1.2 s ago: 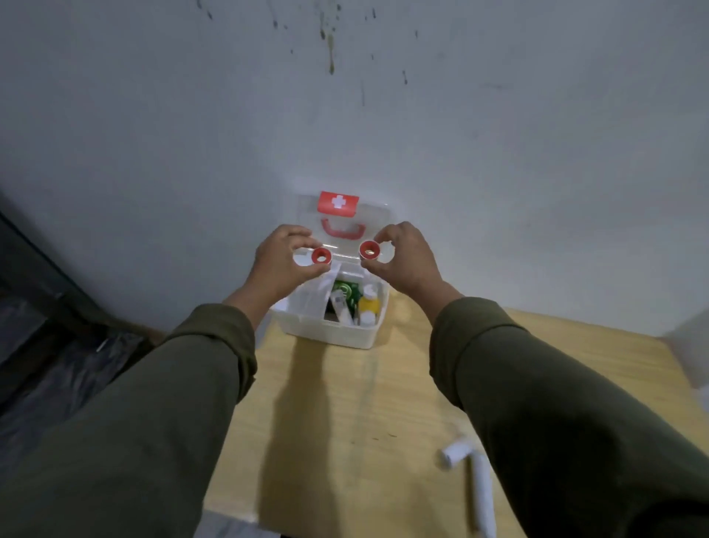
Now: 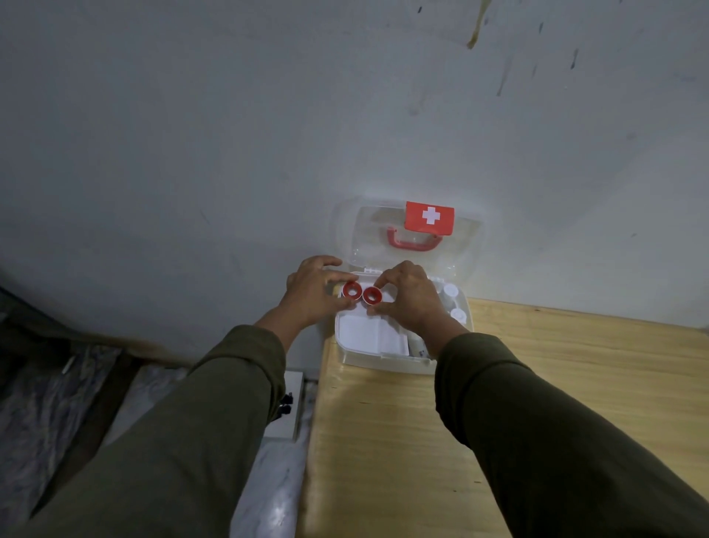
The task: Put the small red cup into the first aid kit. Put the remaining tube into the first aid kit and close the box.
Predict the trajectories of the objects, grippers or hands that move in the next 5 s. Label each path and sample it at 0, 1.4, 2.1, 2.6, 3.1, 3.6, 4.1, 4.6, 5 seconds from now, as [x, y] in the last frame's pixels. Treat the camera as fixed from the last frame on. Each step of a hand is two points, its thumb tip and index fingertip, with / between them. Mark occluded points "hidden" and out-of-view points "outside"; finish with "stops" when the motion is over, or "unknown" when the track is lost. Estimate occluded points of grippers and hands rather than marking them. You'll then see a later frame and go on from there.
short white bandage roll: [570, 490] [570, 490] [570, 486] [561, 487] [505, 421] [369, 330] [363, 335] stops
long white tube-shaped roll: [603, 531] [603, 531] [604, 531] [603, 530] [558, 431] [415, 325] [399, 320] stops
left hand: [356, 301]/[353, 274] [515, 420]/[502, 381] [571, 520]/[578, 446] [561, 512]/[563, 460] [504, 442]/[500, 384] [373, 351]/[371, 301] [365, 347]/[361, 301] [390, 259]/[359, 188] [409, 262]/[380, 198]
right hand: [366, 310]/[376, 289] [563, 428]/[568, 395] outside/[598, 484] [593, 530]/[595, 486] [548, 422]/[556, 388] [403, 317]/[421, 287] [389, 312]/[405, 283] [460, 226]/[495, 198] [462, 211]/[459, 206]

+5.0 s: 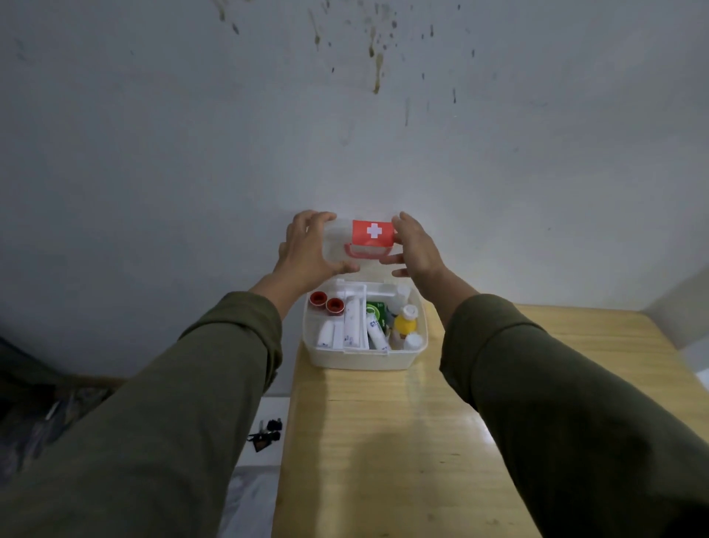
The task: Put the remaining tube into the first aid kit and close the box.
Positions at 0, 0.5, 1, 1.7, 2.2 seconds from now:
clear first aid kit lid with red handle and latch: [367, 246] [366, 285] [365, 312] [363, 298] [364, 298]
left hand: [359, 264]/[330, 214] [358, 335]/[327, 266] [356, 376]/[327, 310] [350, 339]/[329, 284] [350, 339]/[330, 279]
right hand: [395, 217]/[398, 215] [388, 286]/[388, 274] [379, 365]/[392, 331] [371, 340]/[380, 291] [376, 341]/[380, 288]

